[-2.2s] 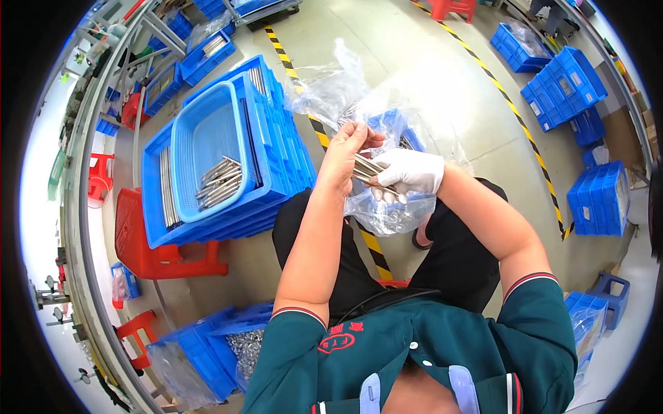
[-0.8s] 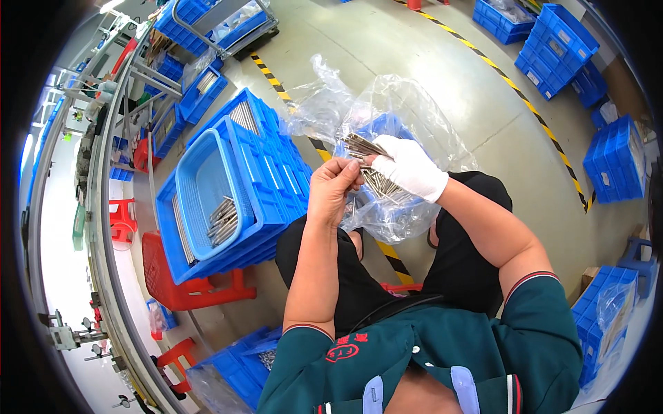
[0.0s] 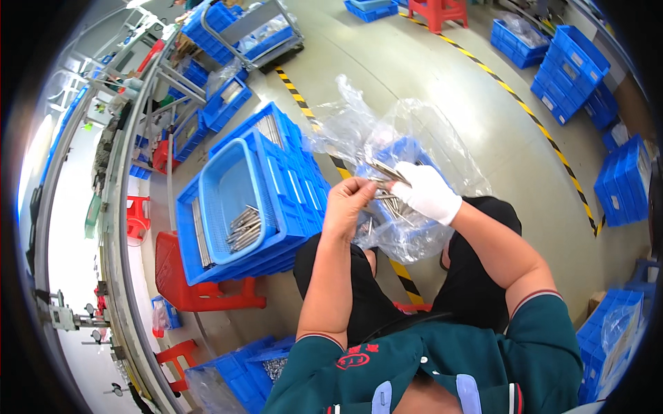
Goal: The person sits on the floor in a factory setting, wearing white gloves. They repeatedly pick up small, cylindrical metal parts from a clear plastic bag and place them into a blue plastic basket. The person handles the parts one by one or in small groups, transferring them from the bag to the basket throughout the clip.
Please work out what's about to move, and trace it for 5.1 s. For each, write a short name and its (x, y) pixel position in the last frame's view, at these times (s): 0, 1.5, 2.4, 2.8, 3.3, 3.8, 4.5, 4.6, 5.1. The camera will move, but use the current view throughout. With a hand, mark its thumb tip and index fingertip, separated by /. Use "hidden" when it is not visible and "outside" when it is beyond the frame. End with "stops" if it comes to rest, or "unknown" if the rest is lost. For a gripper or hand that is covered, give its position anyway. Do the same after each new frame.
bundle of metal rods: (391, 178) (388, 190) (387, 190) (386, 185) (383, 193) (382, 195) (383, 200) (383, 199) (379, 203)
left hand: (373, 185)/(373, 188) (371, 189)/(370, 190) (364, 184)/(369, 184) (367, 181)/(373, 181) (345, 175)/(352, 176) (354, 183)/(359, 185) (358, 188)/(362, 193) stops
right hand: (392, 186)/(403, 184) (387, 194)/(397, 193) (390, 193)/(395, 191) (389, 190)/(395, 188) (384, 198)/(394, 200) (383, 200)/(394, 204) (384, 205)/(391, 204) (384, 203)/(390, 202) (378, 206)/(391, 213)

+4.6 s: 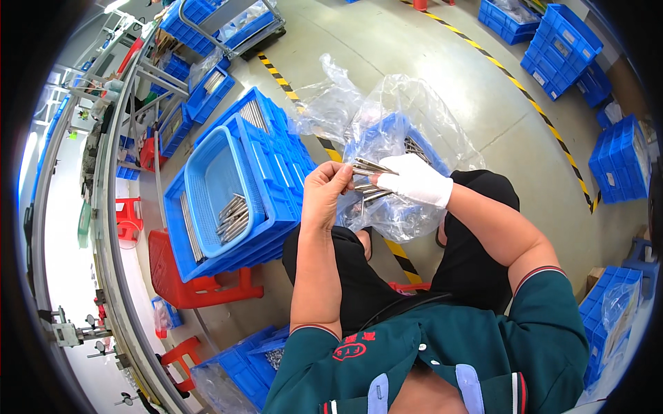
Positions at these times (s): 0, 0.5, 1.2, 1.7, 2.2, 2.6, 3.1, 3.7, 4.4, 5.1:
bundle of metal rods: (374, 177) (370, 182) (370, 183) (368, 190) (369, 188) (375, 158) (373, 132) (372, 152) (361, 165) (380, 195)
left hand: (347, 166)/(352, 171) (349, 169)/(351, 170) (331, 164)/(331, 164) (351, 171)/(352, 172) (355, 170)/(357, 172) (330, 156)/(341, 162) (364, 149)/(377, 141) (362, 149)/(374, 142) (386, 150)/(397, 147) (370, 168)/(366, 171)
right hand: (375, 181)/(381, 180) (369, 185)/(383, 192) (371, 186)/(384, 189) (369, 193)/(386, 198) (370, 192)/(386, 193) (383, 154)/(377, 171) (360, 147)/(358, 142) (356, 154)/(365, 150) (352, 169)/(365, 162) (375, 187)/(380, 202)

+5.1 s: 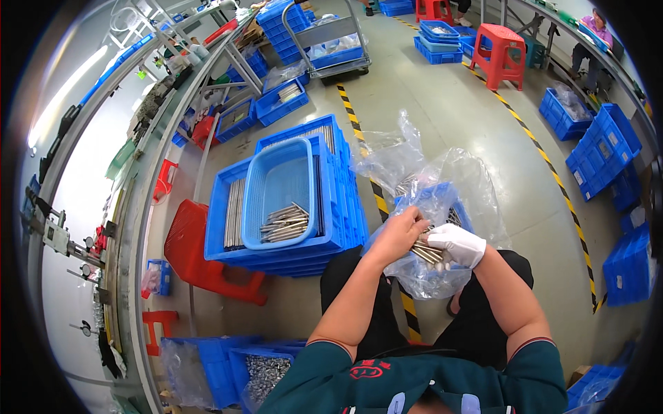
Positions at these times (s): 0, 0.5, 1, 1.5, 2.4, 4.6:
bundle of metal rods: (426, 247) (417, 241) (436, 206) (432, 211) stops
left hand: (425, 222)/(419, 223) (416, 211)/(409, 213) (398, 197)/(408, 205) (407, 201)/(413, 210) (406, 204)/(413, 210) (409, 207)/(414, 208)
right hand: (425, 239)/(423, 254) (412, 243)/(412, 255) (437, 208)/(435, 220) (433, 219)/(436, 220) stops

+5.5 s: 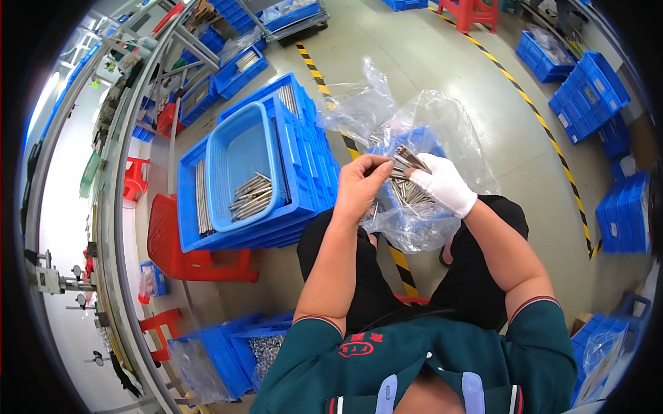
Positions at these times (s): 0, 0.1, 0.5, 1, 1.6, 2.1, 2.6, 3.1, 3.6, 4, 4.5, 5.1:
bundle of metal rods: (408, 165) (407, 164) (417, 169) (425, 159) (418, 173) (408, 177) (410, 180) (404, 179) (403, 178) (402, 180) (399, 185) (397, 190)
left hand: (388, 163)/(389, 161) (381, 160)/(382, 159) (401, 165)/(402, 167) (405, 162)/(405, 161) (398, 176)/(401, 169) (386, 165)/(393, 167) (389, 170)/(393, 169) (386, 173)/(389, 170) (382, 166)/(384, 162) (389, 171)/(388, 166) (380, 164)/(382, 162) (389, 174)/(389, 171)
right hand: (409, 173)/(411, 173) (410, 172)/(411, 172) (418, 176)/(410, 166) (425, 162)/(428, 170) (418, 183)/(410, 180) (413, 184)/(408, 188) (414, 186)/(408, 187) (408, 185)/(407, 190) (404, 181)/(405, 187) (403, 183)/(406, 184) (400, 187)/(410, 196) (396, 190)/(409, 199)

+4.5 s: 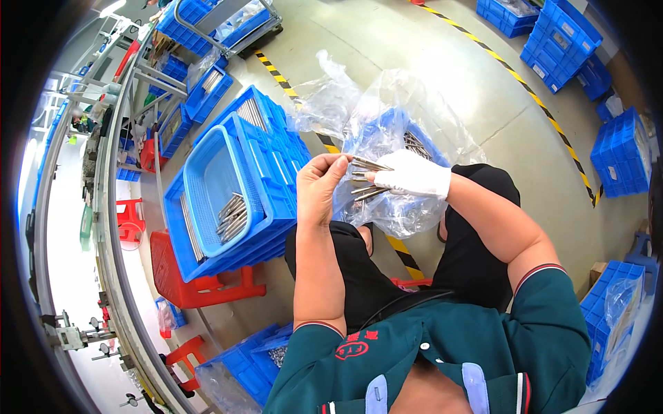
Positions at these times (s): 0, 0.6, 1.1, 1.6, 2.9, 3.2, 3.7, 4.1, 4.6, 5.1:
bundle of metal rods: (369, 176) (368, 181) (368, 187) (367, 187) (376, 176) (324, 164) (231, 221) (226, 225) (231, 214) (231, 214)
left hand: (343, 160)/(346, 157) (355, 167)/(355, 164) (347, 163)/(350, 163) (350, 167)/(351, 166) (341, 154)/(344, 158) (323, 151)/(327, 148) (331, 143)/(340, 150) (314, 147)/(321, 147) (316, 148)/(328, 153) (325, 150)/(340, 154)
right hand: (369, 178)/(384, 184) (365, 182)/(383, 187) (364, 189)/(383, 194) (364, 190)/(381, 194) (371, 182)/(383, 186) (314, 188)/(319, 183) (240, 221)/(240, 217) (235, 219)/(234, 216) (401, 149)/(400, 147) (394, 164)/(394, 162)

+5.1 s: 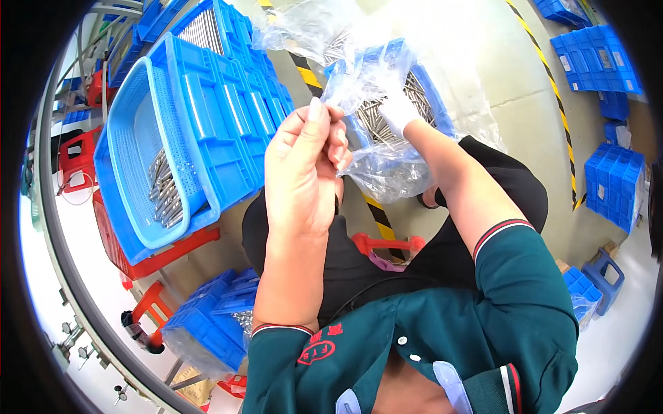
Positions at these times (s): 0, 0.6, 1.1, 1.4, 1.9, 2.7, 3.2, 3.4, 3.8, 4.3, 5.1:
bundle of metal rods: hidden hidden hidden hidden (392, 122) (377, 181) (396, 155) (401, 94) (356, 101) (401, 109) (398, 118)
small metal ring gauge: hidden (327, 124) (321, 126) (326, 127) hidden hidden (336, 100) (351, 93) (329, 88) (324, 99) (358, 118)
left hand: (311, 105)/(335, 113) (307, 113)/(335, 121) (301, 116)/(328, 122) (306, 116)/(334, 123) (305, 110)/(329, 116) (403, 130)/(407, 137) (319, 90)/(343, 95) (328, 84)/(352, 90) (313, 87)/(336, 92) (307, 91)/(331, 95) (351, 107)/(367, 112)
right hand: (384, 105)/(383, 103) (381, 114)/(380, 111) (384, 122)/(385, 124) (386, 127)/(387, 130) (388, 123)/(391, 127) (365, 188)/(369, 188) (389, 110)/(377, 119) (392, 87)/(383, 74) (342, 125)/(340, 104) (397, 130)/(399, 135) (400, 135)/(397, 138)

